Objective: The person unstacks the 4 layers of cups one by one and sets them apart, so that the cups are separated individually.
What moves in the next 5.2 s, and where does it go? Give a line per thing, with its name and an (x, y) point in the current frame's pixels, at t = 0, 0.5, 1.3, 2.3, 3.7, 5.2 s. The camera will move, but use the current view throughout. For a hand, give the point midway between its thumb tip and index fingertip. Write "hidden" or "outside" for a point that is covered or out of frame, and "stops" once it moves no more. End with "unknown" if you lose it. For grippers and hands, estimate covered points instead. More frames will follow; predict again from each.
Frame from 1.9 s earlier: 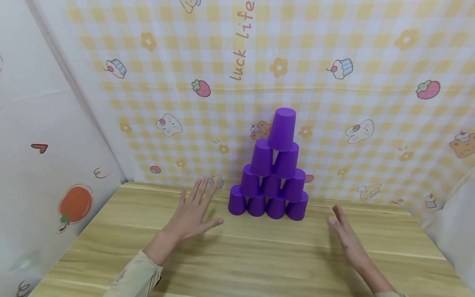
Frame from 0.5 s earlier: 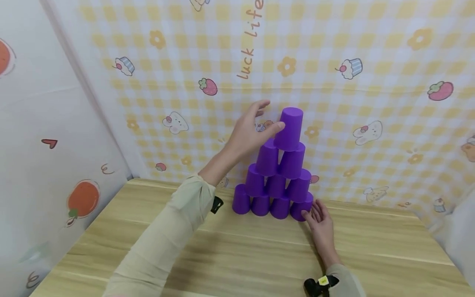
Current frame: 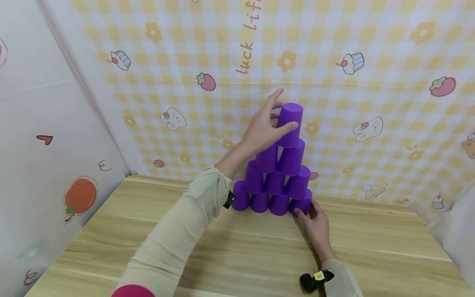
purple plastic cup: (289, 125) (288, 121) (226, 122) (194, 167) (194, 189) (194, 189)
purple plastic cup: (267, 158) (267, 158) (267, 158) (267, 158) (267, 158) (262, 148)
left hand: (289, 105) (287, 103) (220, 111) (185, 162) (196, 159) (261, 136)

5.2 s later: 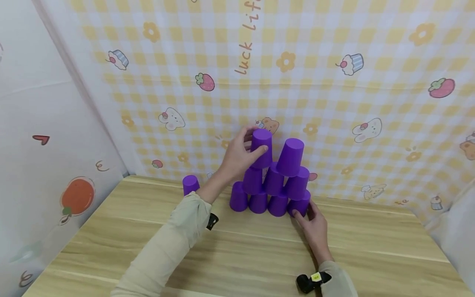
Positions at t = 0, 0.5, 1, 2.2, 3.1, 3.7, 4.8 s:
purple plastic cup: (261, 148) (231, 140) (197, 144) (170, 186) (171, 191) stops
left hand: (260, 137) (225, 129) (190, 133) (161, 179) (161, 184) (155, 171) (271, 134)

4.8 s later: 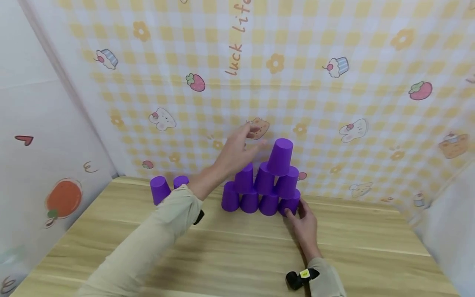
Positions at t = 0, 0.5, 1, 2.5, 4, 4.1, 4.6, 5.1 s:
purple plastic cup: (280, 157) (280, 157) (280, 157) (239, 143) (167, 157) (160, 158) (130, 173) (133, 189)
left hand: (261, 134) (279, 138) (281, 147) (235, 133) (158, 149) (150, 150) (117, 165) (122, 183)

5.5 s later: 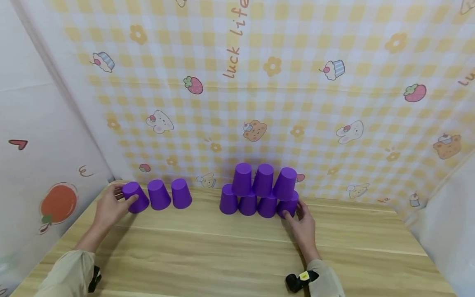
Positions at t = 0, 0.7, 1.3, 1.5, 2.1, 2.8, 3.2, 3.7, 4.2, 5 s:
purple plastic cup: (136, 197) (142, 190) stops
purple plastic cup: (243, 180) (243, 180) (243, 180) (243, 180) (243, 180) (243, 179) (237, 177) (219, 177) (168, 194) (126, 210)
left hand: (126, 192) (112, 179) (156, 170) (180, 171) (231, 170) (240, 169) (233, 167) (212, 167) (159, 185) (116, 202)

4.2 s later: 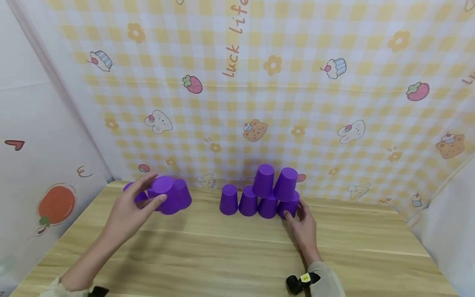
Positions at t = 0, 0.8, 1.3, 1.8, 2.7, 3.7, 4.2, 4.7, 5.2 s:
purple plastic cup: (167, 195) (124, 211) (127, 211) (131, 207) hidden (134, 201) stops
left hand: (158, 186) (114, 203) (116, 203) (120, 200) (147, 177) (249, 166) (263, 169) (264, 171) (259, 167)

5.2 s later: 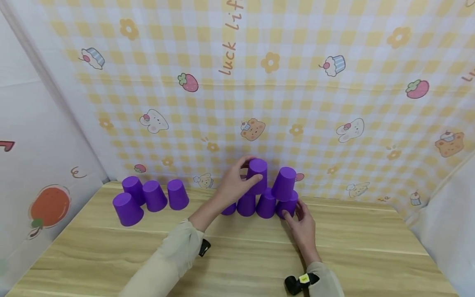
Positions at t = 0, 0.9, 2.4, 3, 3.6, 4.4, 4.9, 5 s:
purple plastic cup: (257, 177) (197, 183) (156, 204) (153, 207) (151, 208) stops
left hand: (257, 167) (191, 175) (148, 196) (146, 199) (143, 201) (137, 200) (133, 191) (134, 189)

